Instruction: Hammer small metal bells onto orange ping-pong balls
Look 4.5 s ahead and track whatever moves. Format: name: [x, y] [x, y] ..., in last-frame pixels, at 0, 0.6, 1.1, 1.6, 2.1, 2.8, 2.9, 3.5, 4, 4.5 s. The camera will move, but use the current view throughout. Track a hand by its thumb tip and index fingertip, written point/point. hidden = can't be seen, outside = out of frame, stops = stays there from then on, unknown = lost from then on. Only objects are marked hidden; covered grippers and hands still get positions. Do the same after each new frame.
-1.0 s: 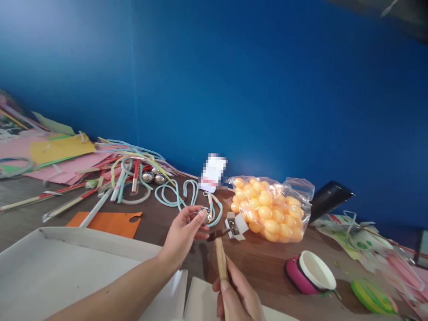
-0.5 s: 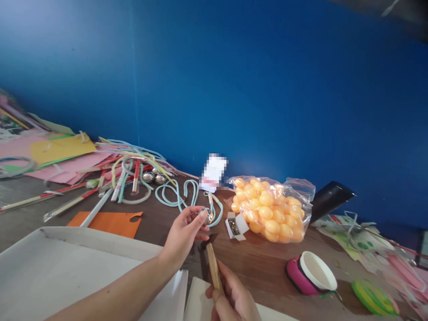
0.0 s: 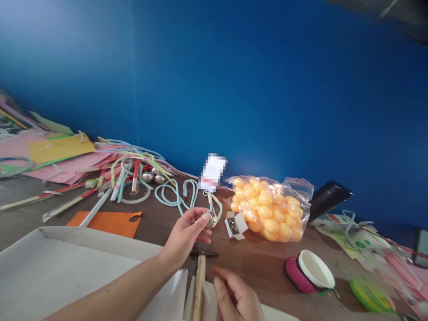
orange ball covered with metal studs: [211, 218] [230, 246] [233, 252] stops
left hand: [209, 214]/[209, 213] [225, 239]/[232, 236] [230, 247]/[234, 242] [228, 242]/[231, 246] [228, 241]/[230, 250] [231, 248]/[232, 246] [231, 249]/[232, 246] [232, 252]/[235, 247] [232, 253]/[235, 246] [236, 255]/[241, 248]
right hand: [216, 276]/[209, 271] [239, 261]/[238, 240] [234, 256]/[232, 241] [241, 255]/[229, 247] [238, 255]/[228, 251] [234, 255]/[227, 248] [235, 255]/[228, 247] [235, 257]/[228, 248] [235, 259]/[227, 249] [237, 256]/[228, 248]

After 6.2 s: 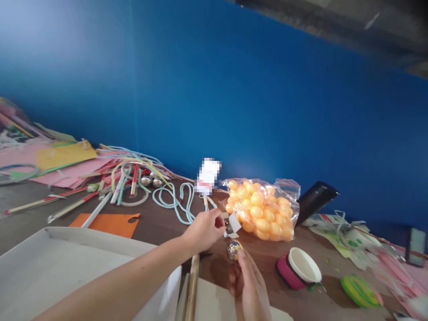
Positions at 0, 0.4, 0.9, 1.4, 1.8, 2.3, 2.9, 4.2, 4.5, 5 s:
left hand: [223, 228]/[224, 229] [224, 235]/[219, 239] [224, 240]/[218, 240] [226, 244]/[223, 248] [227, 246]/[225, 252] [225, 245]/[224, 250] [225, 245]/[221, 251] [226, 244]/[222, 251] [227, 245]/[223, 252] [228, 248]/[222, 252]
right hand: [241, 250]/[231, 248] [233, 250]/[230, 239] [233, 253]/[229, 241] [233, 252]/[229, 241] [232, 252]/[229, 240] [230, 253]/[225, 242] stops

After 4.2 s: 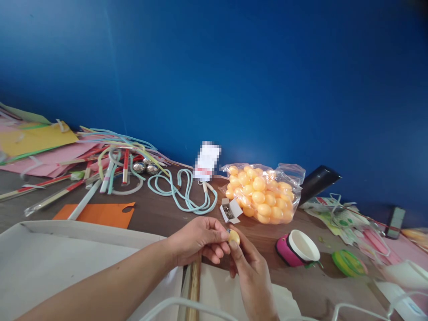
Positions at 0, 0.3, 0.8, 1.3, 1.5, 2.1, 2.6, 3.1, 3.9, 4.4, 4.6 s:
small wooden-handled hammer: [195, 279] [195, 279] [195, 279] [195, 279] [195, 279] [195, 279] [195, 279] [195, 279] [195, 279] [195, 268] [199, 265]
orange ball covered with metal studs: [233, 239] [232, 240] [233, 240] [232, 241] [232, 242] [230, 243] [230, 241] [230, 237] [227, 223] [212, 207] [212, 206]
left hand: [231, 232]/[226, 239] [232, 233]/[226, 240] [233, 236]/[225, 239] [233, 238]/[224, 237] [233, 239]/[224, 237] [233, 240]/[224, 238] [233, 237]/[223, 236] [236, 246]/[235, 233] [230, 236]/[226, 215] [215, 215]/[213, 200] [215, 214]/[212, 198]
right hand: [233, 241]/[230, 227] [232, 240]/[230, 227] [232, 241]/[228, 229] [232, 242]/[227, 230] [231, 244]/[226, 232] [230, 244]/[222, 234] [230, 242]/[222, 237] [237, 238]/[229, 228] [238, 242]/[223, 246] [200, 293]/[202, 250] [207, 292]/[205, 251]

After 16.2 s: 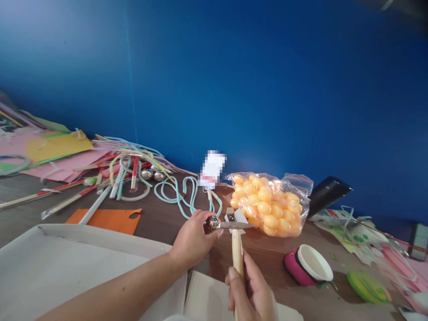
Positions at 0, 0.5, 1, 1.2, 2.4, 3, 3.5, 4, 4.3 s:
small wooden-handled hammer: [237, 255] [234, 257] [224, 264] [215, 269] [217, 299] stops
orange ball covered with metal studs: [213, 223] [212, 221] [211, 219] [212, 219] [232, 248] [232, 250] [230, 251] [230, 247] [231, 246]
left hand: [219, 229]/[218, 217] [215, 228]/[217, 214] [215, 224]/[215, 212] [216, 224]/[216, 211] [227, 262]/[240, 240] [232, 263]/[241, 241] [229, 259]/[240, 240] [232, 260]/[239, 238] [232, 258]/[239, 236]
right hand: [232, 266]/[235, 247] [231, 266]/[233, 248] [222, 275]/[224, 250] [215, 282]/[216, 256] [238, 252]/[234, 239] [239, 249]/[233, 239] stops

